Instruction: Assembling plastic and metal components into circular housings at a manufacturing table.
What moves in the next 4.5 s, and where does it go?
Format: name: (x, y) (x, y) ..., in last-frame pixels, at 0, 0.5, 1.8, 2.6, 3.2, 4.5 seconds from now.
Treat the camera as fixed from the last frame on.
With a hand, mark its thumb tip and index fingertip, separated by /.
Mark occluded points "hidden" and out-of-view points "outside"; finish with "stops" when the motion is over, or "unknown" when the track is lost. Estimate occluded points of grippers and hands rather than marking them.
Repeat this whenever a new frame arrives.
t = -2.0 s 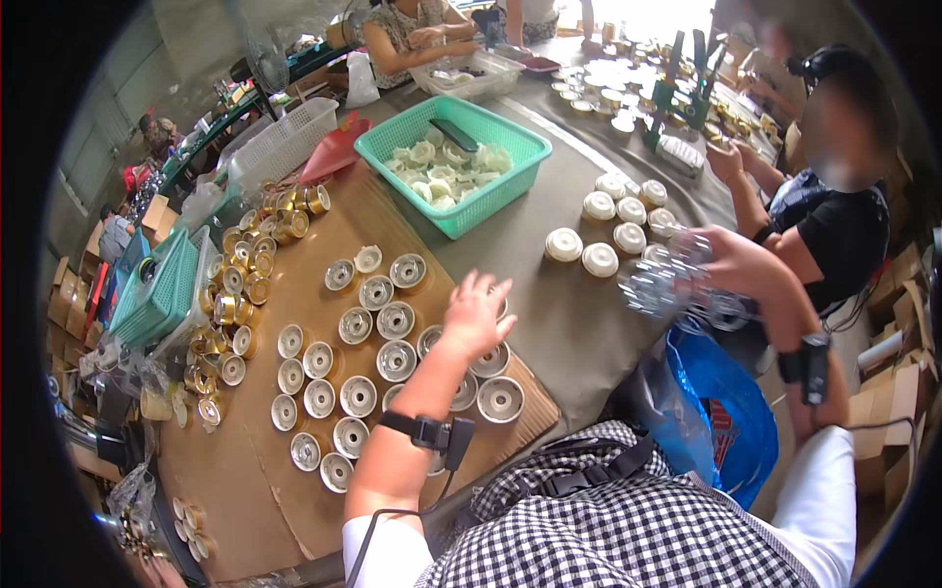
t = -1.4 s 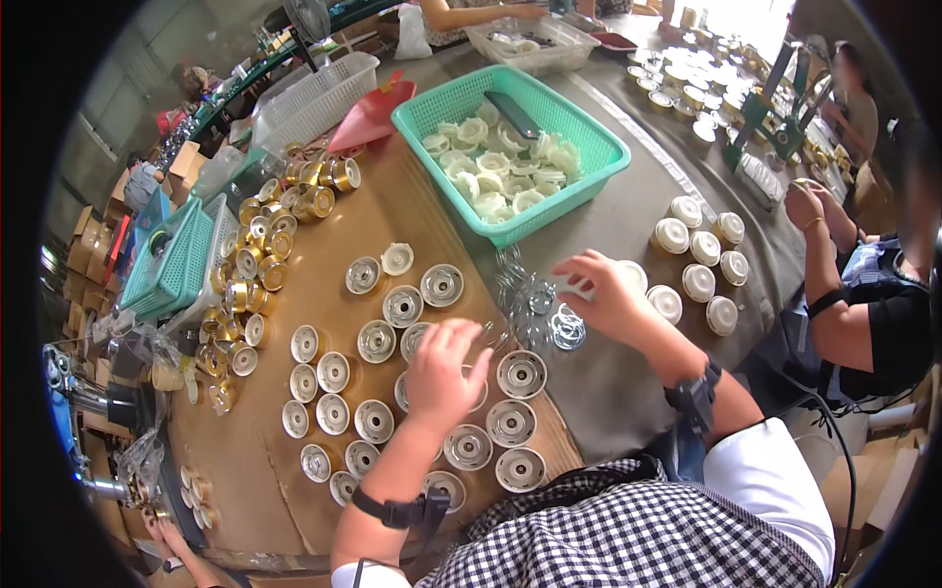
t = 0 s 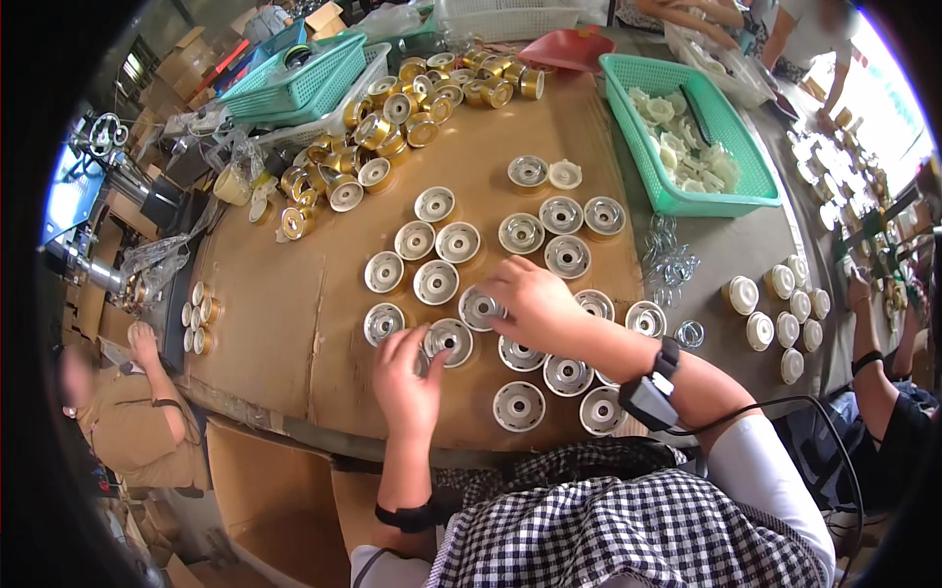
handful of metal springs: hidden (646, 323) (595, 337) (385, 437) hidden hidden
left hand: (441, 352)/(423, 328) (488, 344)/(469, 311) (608, 366)/(592, 286) (378, 438)/(390, 419) (418, 388)/(404, 365) (419, 242)/(410, 229)
right hand: (489, 318)/(480, 287) (636, 336)/(636, 301) (655, 327)/(622, 310) (446, 302)/(423, 269) (450, 298)/(434, 269) (459, 265)/(449, 238)

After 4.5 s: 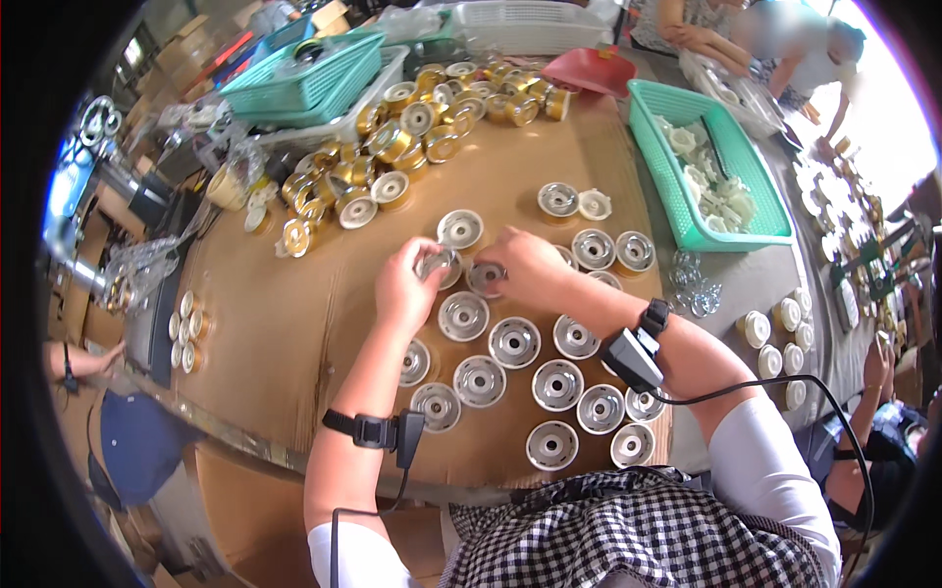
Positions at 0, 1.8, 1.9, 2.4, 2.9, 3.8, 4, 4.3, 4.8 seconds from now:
small bunch of metal springs: hidden (603, 368) (510, 366) (379, 338) (417, 364) (360, 384) stops
left hand: (447, 265)/(438, 251) (596, 335)/(605, 339) (508, 335)/(507, 323) (351, 322)/(378, 316) (441, 378)/(413, 348) (356, 376)/(343, 367) (413, 505)/(394, 505) outside unknown
right hand: (489, 293)/(479, 263) (654, 330)/(656, 270) (613, 260)/(621, 221) (467, 245)/(454, 222) (434, 356)/(423, 343) (476, 327)/(459, 291) (603, 376)/(599, 354) (685, 352)/(686, 336) (657, 278)/(650, 248)

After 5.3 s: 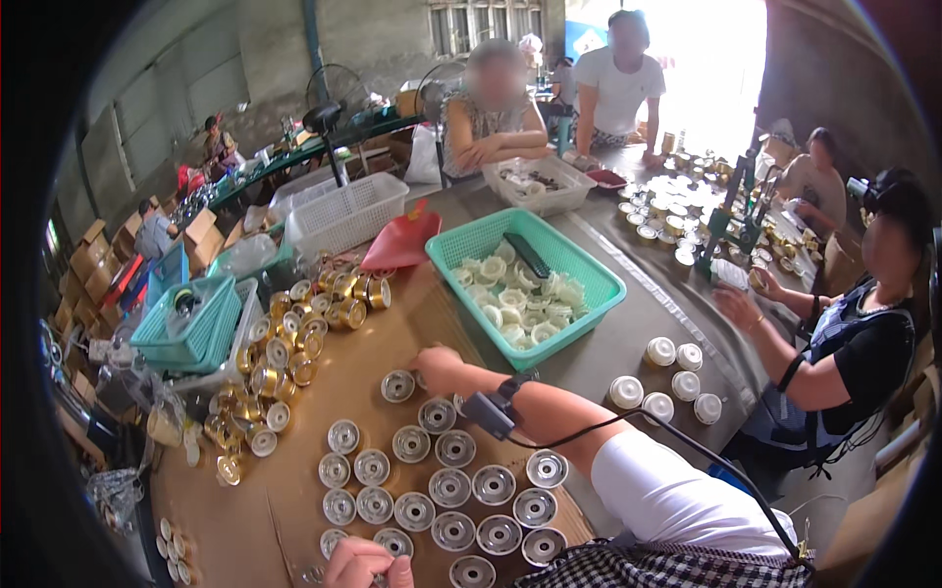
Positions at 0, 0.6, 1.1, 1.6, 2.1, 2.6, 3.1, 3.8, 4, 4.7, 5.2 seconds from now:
round gold housing: (546, 469) (546, 469) (547, 461) (598, 429) stops
white plastic cap: (422, 376) (565, 458) (550, 459) (599, 426) stops
white plastic cap: hidden hidden hidden hidden hidden hidden hidden (488, 427) (471, 433) (485, 474) (491, 473)
white plastic cap: hidden hidden hidden hidden hidden hidden hidden hidden (585, 401) (618, 480) (541, 486)
left hand: (406, 554)/(395, 570) outside/(399, 587) (456, 586)/(442, 576) (459, 535)/(453, 521) (499, 333)/(494, 297) (505, 337)/(490, 311) (524, 309)/(506, 273) (507, 447)/(494, 419) (486, 451)/(474, 441) (494, 489)/(476, 459) (501, 473)/(482, 445)
right hand: (432, 391)/(413, 375) (563, 476)/(576, 449) (549, 474)/(542, 444) (591, 421)/(583, 397) (501, 332)/(488, 299) (500, 322)/(503, 305) (512, 291)/(510, 246) (532, 422)/(540, 374) (564, 419)/(571, 391) (609, 499)/(610, 466) (539, 497)/(534, 465)

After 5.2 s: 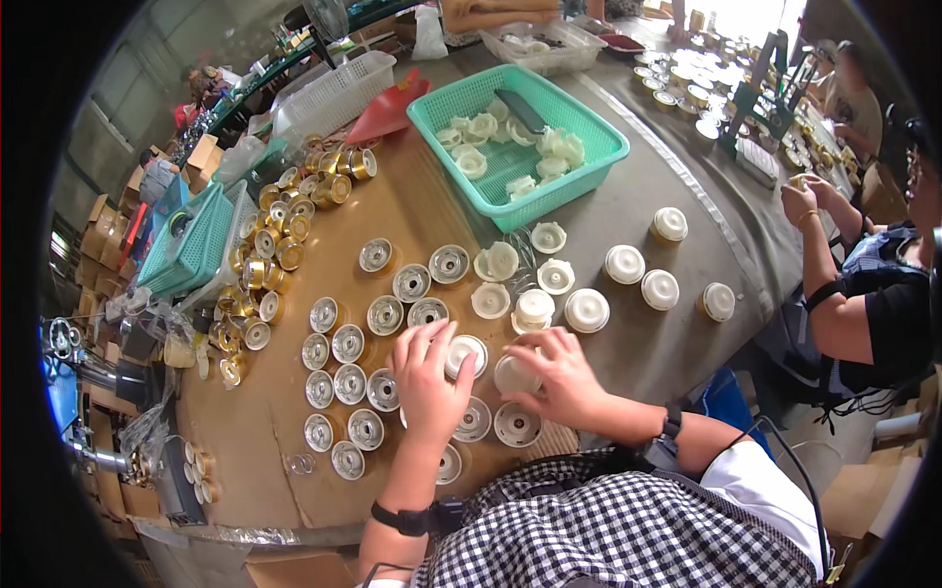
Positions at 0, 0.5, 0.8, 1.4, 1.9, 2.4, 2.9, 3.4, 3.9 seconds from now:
white plastic cap: (534, 307) (538, 316) (518, 313) (471, 412) stops
white plastic cap: (566, 350) (579, 349) (591, 362) (540, 405) (576, 369) (574, 373) (573, 378) (544, 410) (521, 430)
left hand: (474, 357)/(453, 325) (536, 329)/(543, 298) (528, 335)/(519, 290) (485, 432)/(468, 398) (483, 433)/(467, 398) (484, 433)/(465, 399) (483, 433)/(462, 401) (520, 449)/(506, 415) (461, 374)/(460, 355)
right hand: (518, 387)/(512, 349) (591, 358)/(590, 348) (595, 370)/(603, 337) (536, 428)/(538, 387) (541, 299)/(537, 286) (537, 374)/(533, 368) (561, 386)/(560, 371) (539, 433)/(531, 389) (545, 350)/(533, 321)

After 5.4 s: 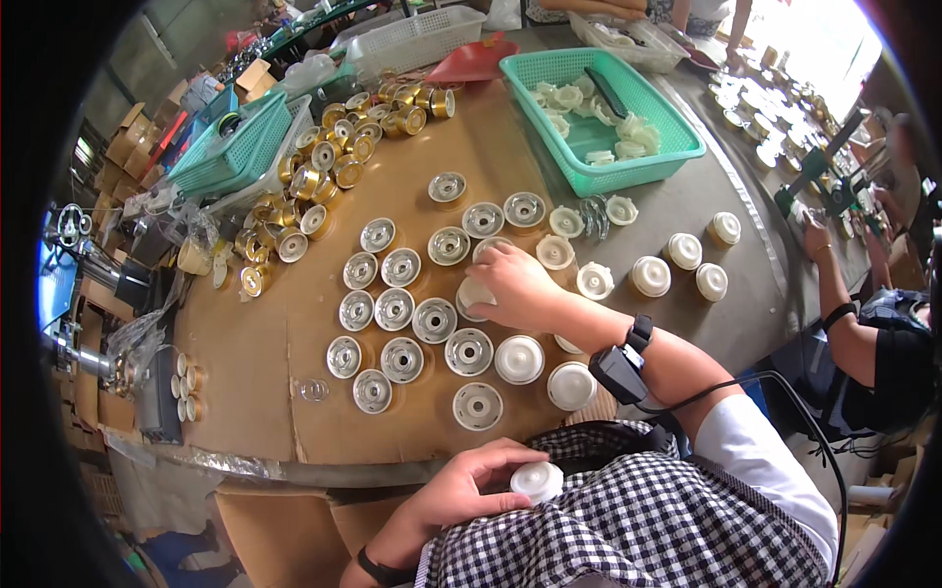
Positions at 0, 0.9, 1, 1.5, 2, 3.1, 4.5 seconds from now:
white plastic cap: (536, 482) (468, 343) stops
white plastic cap: (567, 222) (559, 215) (557, 207) (508, 396) (432, 419) (441, 319) (432, 318)
white plastic cap: (555, 253) (555, 253) (555, 253) (555, 253) (547, 250) (493, 256) (494, 253)
left hand: (534, 509)/(550, 462) (475, 369)/(461, 336) (479, 374)/(465, 342) (529, 421)/(502, 369) (454, 436)/(426, 395) (443, 334)/(433, 290) (545, 354)/(519, 290)
right hand: (474, 311)/(470, 273) (579, 233)/(567, 216) (577, 225)/(571, 210) (528, 419)/(524, 401) (548, 253)/(549, 232) (497, 281)/(489, 241) (538, 331)/(533, 305)

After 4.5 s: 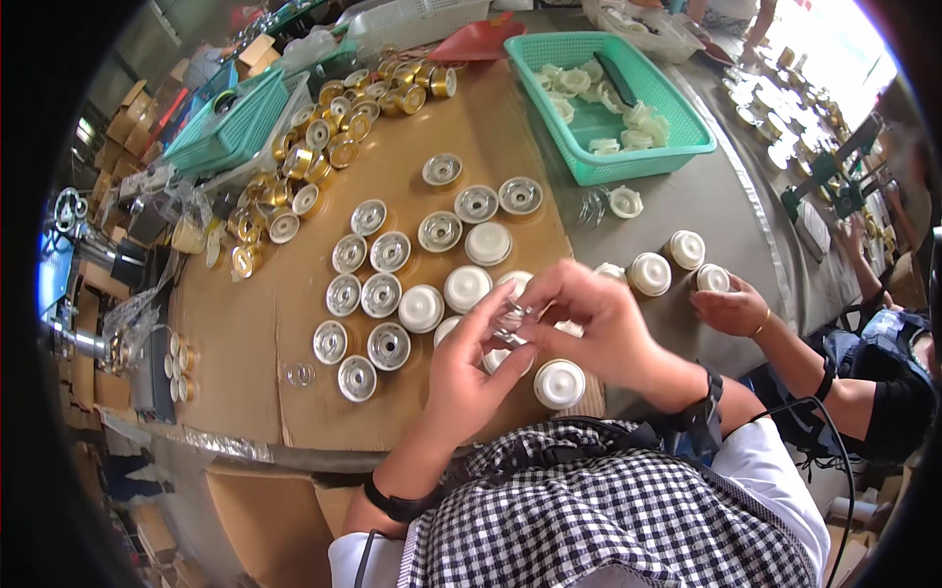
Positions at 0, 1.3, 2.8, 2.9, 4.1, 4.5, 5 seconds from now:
round gold housing: (570, 328) (570, 328) (570, 328) (570, 328) (653, 345) (674, 343) (694, 315)
round gold housing: (559, 385) (559, 385) (559, 385) (559, 385) (559, 385) (559, 385) (656, 337)
round gold housing: (511, 353) (511, 353) (511, 353) (511, 353) (606, 341) (633, 329) (654, 297)
round gold housing: (519, 297) (519, 297) (519, 297) (519, 297) (632, 308) (663, 294) (697, 271)
round gold housing: (468, 290) (468, 290) (468, 290) (468, 290) (593, 292) (623, 280) (663, 247)
round gold housing: (459, 342) (459, 342) (465, 338) (465, 337) (570, 328) (586, 315) (620, 267)
round gold housing: (421, 310) (421, 310) (418, 308) (418, 307) hidden (574, 267) (622, 225)
round gold housing: (487, 245) (487, 245) (487, 245) (487, 245) (487, 245) (487, 245) (657, 210)
round gold housing: (465, 400) (465, 400) (465, 400) (465, 400) (465, 400) (465, 400) (614, 314)
round gold housing: (520, 196) (520, 196) (514, 205) (514, 204) (592, 249) (670, 245) (695, 232)
white plastic cap: (519, 294) (519, 294) (519, 294) (519, 294) (632, 308) (664, 293) (697, 270)
white plastic cap: (570, 326) (570, 326) (570, 326) (570, 326) (653, 345) (674, 342) (694, 314)
white plastic cap: (511, 352) (511, 352) (511, 352) (511, 352) (606, 341) (633, 328) (654, 296)
white plastic cap: (559, 384) (559, 384) (559, 384) (559, 384) (559, 384) (559, 384) (656, 336)
white plastic cap: (456, 342) (456, 342) (465, 338) (465, 337) (570, 326) (586, 314) (620, 266)
white plastic cap: (468, 287) (468, 287) (468, 287) (468, 287) (593, 290) (623, 278) (664, 246)
white plastic cap: (421, 307) (421, 307) (418, 305) (418, 304) hidden (575, 266) (622, 224)
white plastic cap: (487, 243) (487, 243) (487, 243) (487, 243) (487, 243) (487, 243) (659, 208)
white plastic cap: (611, 273) (468, 394) (517, 411) (517, 411) (517, 411) (517, 411) (596, 329)
white plastic cap: (626, 203) (626, 203) (514, 202) (514, 201) (593, 248) (671, 243) (696, 230)
left hand: (534, 353)/(510, 286) (449, 430)/(408, 390) (481, 333)/(462, 287) (481, 333)/(460, 286) (595, 320)/(585, 269) (527, 412)/(538, 299) (614, 354)/(641, 249)
right hand: (527, 331)/(522, 304) (463, 426)/(451, 381) (514, 220)/(509, 178) (514, 217)/(509, 176) (596, 298)/(585, 251) (672, 391)/(711, 286) (628, 372)/(711, 300)

